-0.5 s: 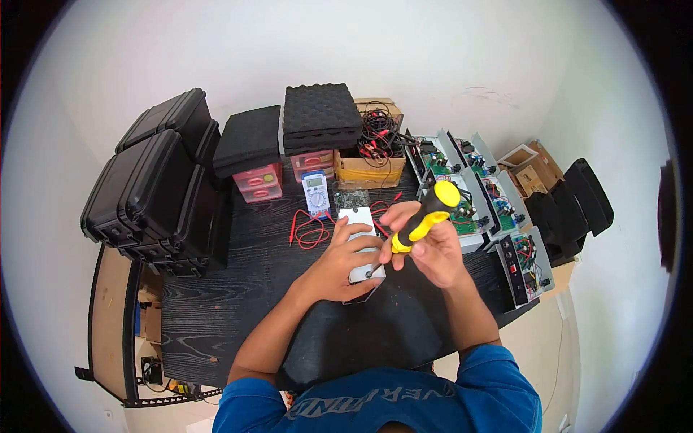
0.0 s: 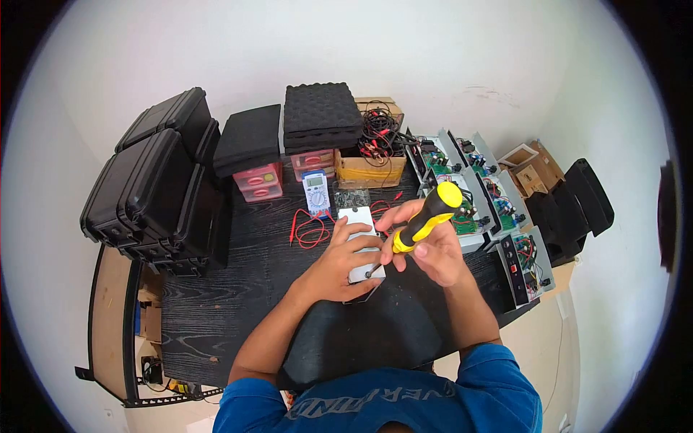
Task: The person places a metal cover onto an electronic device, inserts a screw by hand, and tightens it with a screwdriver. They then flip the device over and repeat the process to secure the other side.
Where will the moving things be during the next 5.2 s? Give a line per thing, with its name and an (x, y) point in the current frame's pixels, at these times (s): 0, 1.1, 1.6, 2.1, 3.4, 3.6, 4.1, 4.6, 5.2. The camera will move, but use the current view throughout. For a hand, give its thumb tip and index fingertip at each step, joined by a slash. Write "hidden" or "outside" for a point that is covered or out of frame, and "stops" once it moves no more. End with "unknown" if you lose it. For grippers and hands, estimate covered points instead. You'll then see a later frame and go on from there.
yellow and black screwdriver: (415, 231) (420, 242) (420, 232) (436, 207) (378, 211) stops
electronic device with white metal cover: (362, 251) (360, 252) (362, 252) (362, 252) (345, 255) (349, 255) (332, 261) (354, 286) (367, 291)
left hand: (375, 283)/(384, 261) (372, 283)/(384, 261) (375, 285)/(385, 260) (371, 279)/(385, 264) (349, 270)/(361, 238) (349, 271)/(348, 225) (321, 275)/(310, 221) (328, 338)/(303, 264) (342, 334)/(319, 274)
right hand: (410, 253)/(399, 217) (407, 259)/(407, 234) (396, 264)/(407, 224) (437, 210)/(429, 197) (376, 223)/(380, 215) (368, 254)/(368, 242) (358, 278)/(354, 260) (379, 295)/(385, 268) (387, 309)/(394, 280)

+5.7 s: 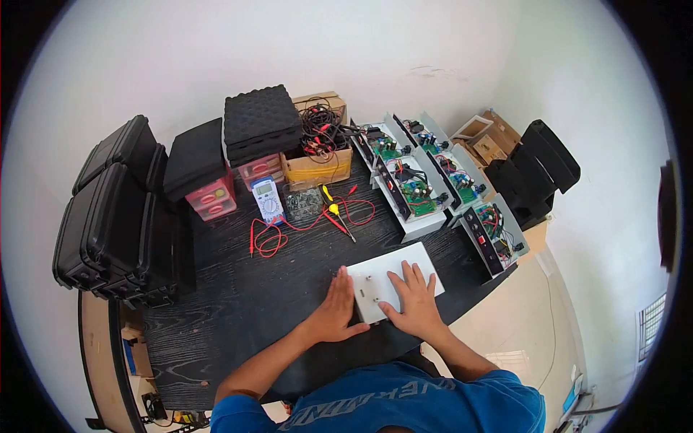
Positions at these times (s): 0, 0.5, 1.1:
electronic device with white metal cover: (393, 283) (430, 269) (435, 267)
left hand: (368, 327)/(349, 275) (413, 310)/(393, 262) (385, 288)/(373, 250)
right hand: (382, 307)/(392, 274) (405, 291)/(422, 257) (406, 287)/(423, 246)

